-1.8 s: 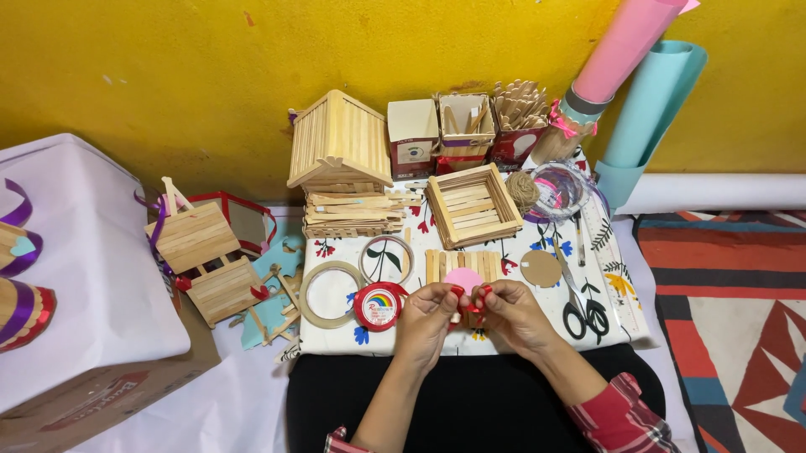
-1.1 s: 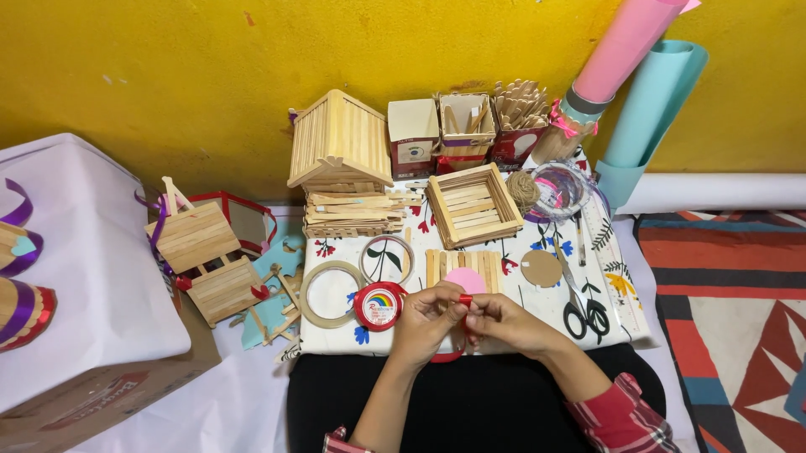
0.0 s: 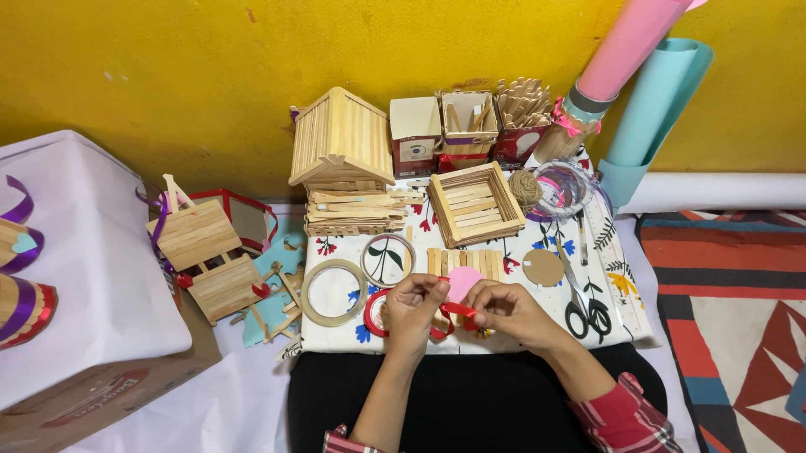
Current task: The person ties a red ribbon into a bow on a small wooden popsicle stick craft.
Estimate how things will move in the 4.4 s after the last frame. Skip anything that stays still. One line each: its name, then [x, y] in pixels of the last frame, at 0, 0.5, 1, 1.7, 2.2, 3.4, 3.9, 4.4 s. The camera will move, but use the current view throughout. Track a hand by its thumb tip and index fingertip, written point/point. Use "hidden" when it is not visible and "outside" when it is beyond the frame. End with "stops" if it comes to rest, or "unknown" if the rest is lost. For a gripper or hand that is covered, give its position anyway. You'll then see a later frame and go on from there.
red satin ribbon bow: [458, 311] [468, 294] [468, 290] [473, 292] [473, 291] [467, 303] [473, 290] [466, 291]
left hand: [447, 282]/[440, 282] [465, 291]/[460, 274] [460, 284]/[461, 289] [475, 303]/[471, 295] [473, 308]/[471, 299] [465, 311]/[458, 279] [475, 308]/[468, 298] [469, 297]/[462, 298]
right hand: [470, 317]/[476, 319] [481, 299]/[485, 292] [469, 298]/[470, 293] [476, 293]/[479, 288] [475, 292]/[482, 281] [472, 300]/[466, 309] [481, 289]/[475, 300] [474, 292]/[466, 292]

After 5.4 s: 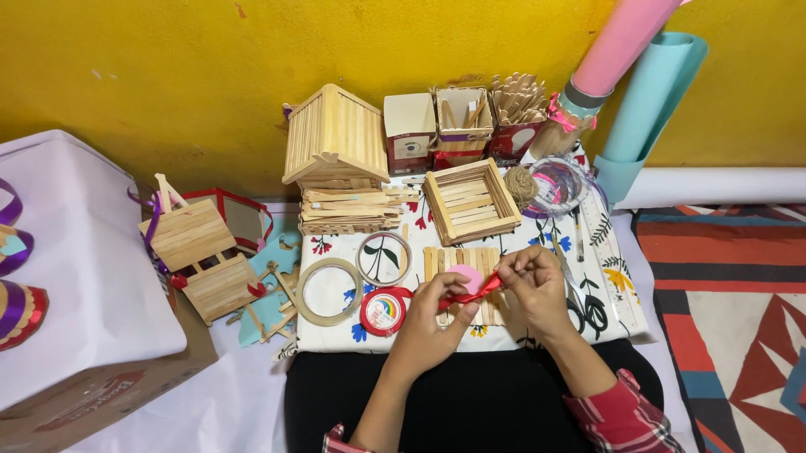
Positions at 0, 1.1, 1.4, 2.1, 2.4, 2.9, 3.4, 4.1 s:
left hand: [477, 306]/[466, 283] [472, 312]/[456, 289] [460, 292]/[461, 291] [458, 292]/[460, 292] [463, 293]/[465, 292] [450, 287]/[452, 296] [466, 292]/[462, 295] [454, 285]/[459, 297]
right hand: [504, 271]/[519, 269] [476, 292]/[473, 288] [471, 300]/[467, 292] [472, 301]/[469, 297] [470, 305]/[468, 296] [469, 305]/[470, 302] [471, 302]/[467, 291] [476, 301]/[470, 295]

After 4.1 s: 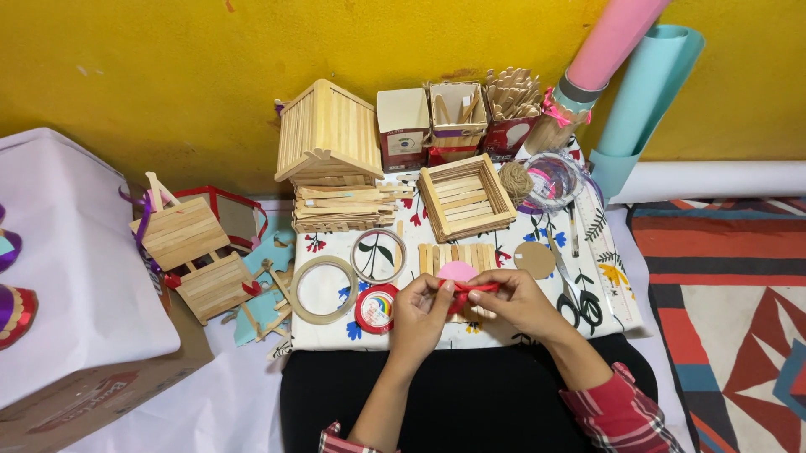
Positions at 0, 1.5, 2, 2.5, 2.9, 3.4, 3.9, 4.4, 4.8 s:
red satin ribbon bow: [462, 292] [462, 271] [462, 278] [469, 286] [463, 276] [458, 278] [477, 284] [487, 287] [482, 290]
black-handled scissors: [568, 288] [568, 288] [568, 288] [585, 288] [599, 281] [651, 302] [590, 323] [566, 316] [538, 317]
left hand: [451, 283]/[455, 294] [456, 294]/[454, 290] [445, 295]/[452, 279] [453, 305]/[460, 293] [449, 295]/[462, 286] [452, 293]/[455, 286] [470, 310]/[472, 291] [478, 316]/[481, 297] [470, 319]/[474, 296]
right hand: [472, 299]/[467, 292] [456, 284]/[452, 283] [509, 298]/[507, 287] [582, 314]/[597, 306] [584, 312]/[601, 321] [615, 317]/[612, 307] [569, 375]/[593, 354] [554, 355]/[577, 336] [535, 351]/[562, 334]

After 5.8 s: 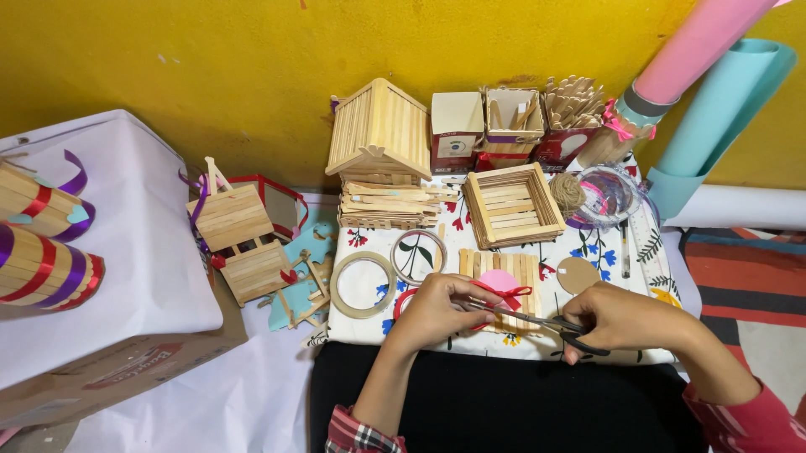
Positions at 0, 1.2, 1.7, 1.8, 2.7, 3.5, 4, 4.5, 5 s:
red satin ribbon bow: [506, 296] [509, 294] [503, 286] [495, 279] [512, 289] [502, 279] [497, 279] [492, 276] [502, 287]
black-handled scissors: [553, 325] [543, 321] [548, 315] [558, 318] hidden [594, 299] stops
left hand: [493, 321]/[498, 306] [491, 322]/[498, 302] [490, 319]/[496, 299] [487, 304]/[488, 289] [516, 306]/[509, 277] [505, 296]/[484, 251] [513, 297]/[498, 267] [493, 274]/[497, 282] [509, 297]/[492, 265]
right hand: [568, 356]/[586, 354] [557, 361]/[577, 352] [558, 353]/[588, 340] [576, 347]/[591, 348] [527, 293]/[526, 286] [502, 277]/[504, 284] [501, 280]/[496, 286] [497, 286]/[495, 286] [505, 285]/[502, 281]

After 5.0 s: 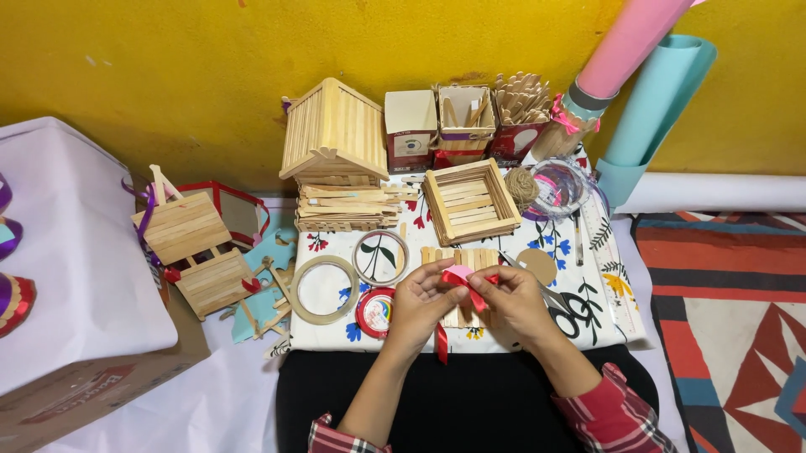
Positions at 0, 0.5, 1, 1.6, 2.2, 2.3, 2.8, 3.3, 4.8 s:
left hand: [472, 294]/[455, 262] [469, 293]/[456, 261] [470, 289]/[466, 281] [470, 288]/[466, 282] [454, 274]/[453, 276] [459, 277]/[454, 268] [466, 298]/[452, 264] [468, 298]/[455, 266] [460, 290]/[456, 284]
right hand: [467, 282]/[465, 278] [470, 285]/[468, 279] [471, 299]/[475, 267] [467, 282]/[466, 278] [464, 290]/[468, 287] [463, 290]/[466, 287] [462, 296]/[461, 292] [466, 288]/[463, 285] [467, 284]/[467, 281]

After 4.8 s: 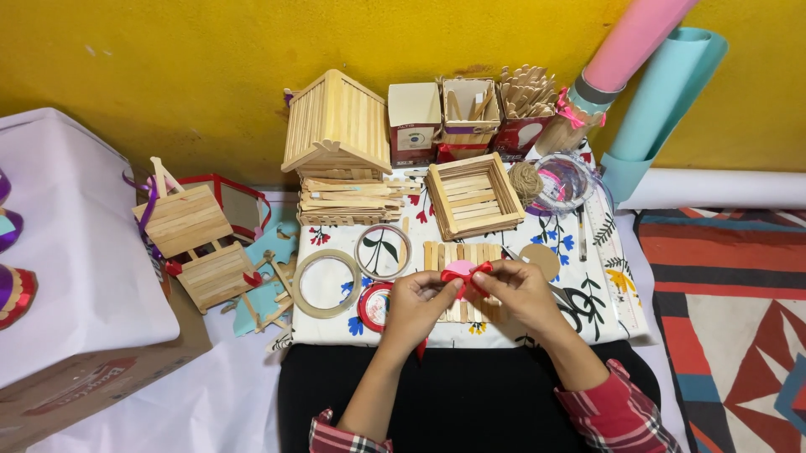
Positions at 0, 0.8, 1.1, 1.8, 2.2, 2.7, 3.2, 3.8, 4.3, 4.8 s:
red satin ribbon bow: [466, 278] [467, 278] [466, 282] [465, 279] [482, 265] [461, 283] stops
left hand: [462, 286]/[458, 280] [462, 283]/[452, 258] [458, 279]/[458, 276] [466, 284]/[461, 285] [451, 290]/[443, 283] [450, 300]/[449, 285] [444, 305]/[452, 280] [455, 304]/[453, 292] [466, 307]/[460, 283] [433, 293]/[425, 273]
right hand: [469, 280]/[469, 277] [471, 283]/[470, 282] [467, 287]/[467, 286] [472, 286]/[475, 282] [489, 264]/[489, 267] [469, 280]/[475, 286] [493, 287]/[475, 278] [493, 300]/[476, 288] [482, 299]/[474, 289] [498, 279]/[494, 267]

